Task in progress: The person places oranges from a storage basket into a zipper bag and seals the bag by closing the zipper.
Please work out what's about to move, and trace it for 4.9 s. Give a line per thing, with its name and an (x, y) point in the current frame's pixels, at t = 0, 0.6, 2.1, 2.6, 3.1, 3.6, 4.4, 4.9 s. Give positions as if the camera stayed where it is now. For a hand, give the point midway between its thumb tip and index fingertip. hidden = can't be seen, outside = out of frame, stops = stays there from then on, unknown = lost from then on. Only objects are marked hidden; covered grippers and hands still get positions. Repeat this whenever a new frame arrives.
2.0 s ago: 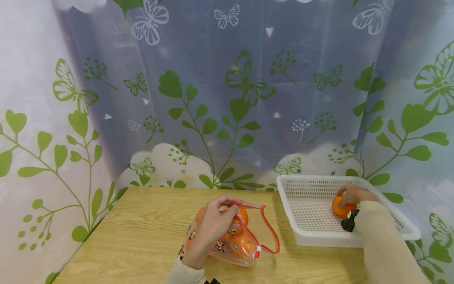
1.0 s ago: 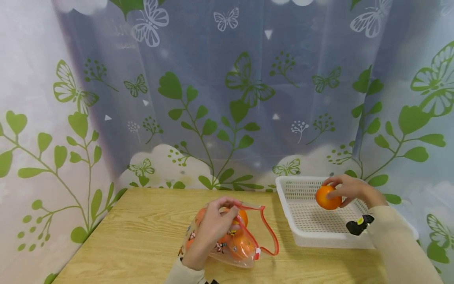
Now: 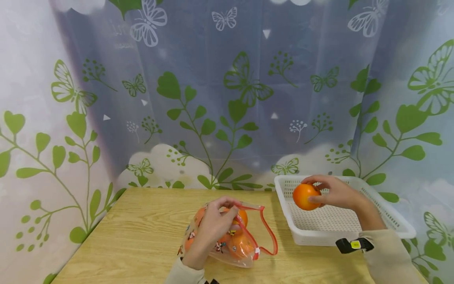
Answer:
orange: (306, 196) (299, 207) (285, 216) (280, 219) (270, 222) (258, 222) (248, 225) (248, 229)
left hand: (240, 202) (240, 202) (240, 202) (241, 202) (241, 202) (240, 200) (234, 194) (232, 193)
right hand: (301, 190) (294, 200) (280, 210) (275, 212) (265, 217) (254, 215) (254, 215) (258, 207)

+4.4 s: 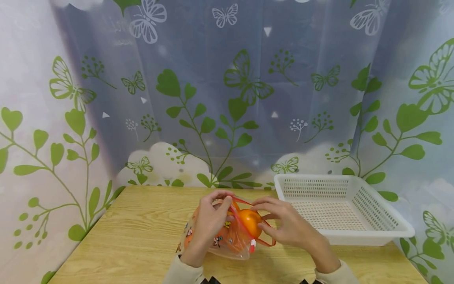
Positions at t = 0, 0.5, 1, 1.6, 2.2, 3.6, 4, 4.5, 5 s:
orange: (248, 224) (248, 228) (247, 234) (239, 225) (241, 216) (240, 213) (237, 211) stops
clear red-zipper bag of oranges: (226, 231) (226, 233) (229, 238) (227, 235) (234, 228) (234, 224) (233, 222) stops
left hand: (234, 193) (232, 191) (232, 192) (219, 190) (211, 220) (190, 186) stops
right hand: (253, 214) (257, 206) (255, 211) (263, 195) (271, 187) (280, 178) (258, 171) (196, 185) (192, 186)

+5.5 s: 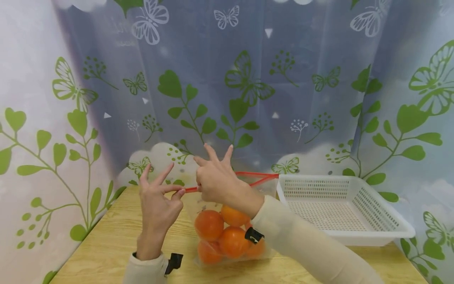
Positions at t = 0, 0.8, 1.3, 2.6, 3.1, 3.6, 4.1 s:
right hand: (204, 191) (218, 189) (230, 185) (249, 185) (259, 184) (274, 181) (272, 181)

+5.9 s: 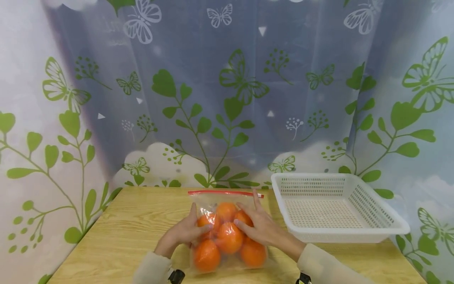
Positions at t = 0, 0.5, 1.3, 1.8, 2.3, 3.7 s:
clear red-zipper bag of oranges: (228, 232) (229, 230) (227, 229) (226, 228) (220, 227) (221, 227)
left hand: (203, 209) (219, 212) (224, 217) (222, 219) (215, 217) (216, 219)
right hand: (235, 208) (235, 213) (235, 217) (233, 218) (227, 214) (229, 216)

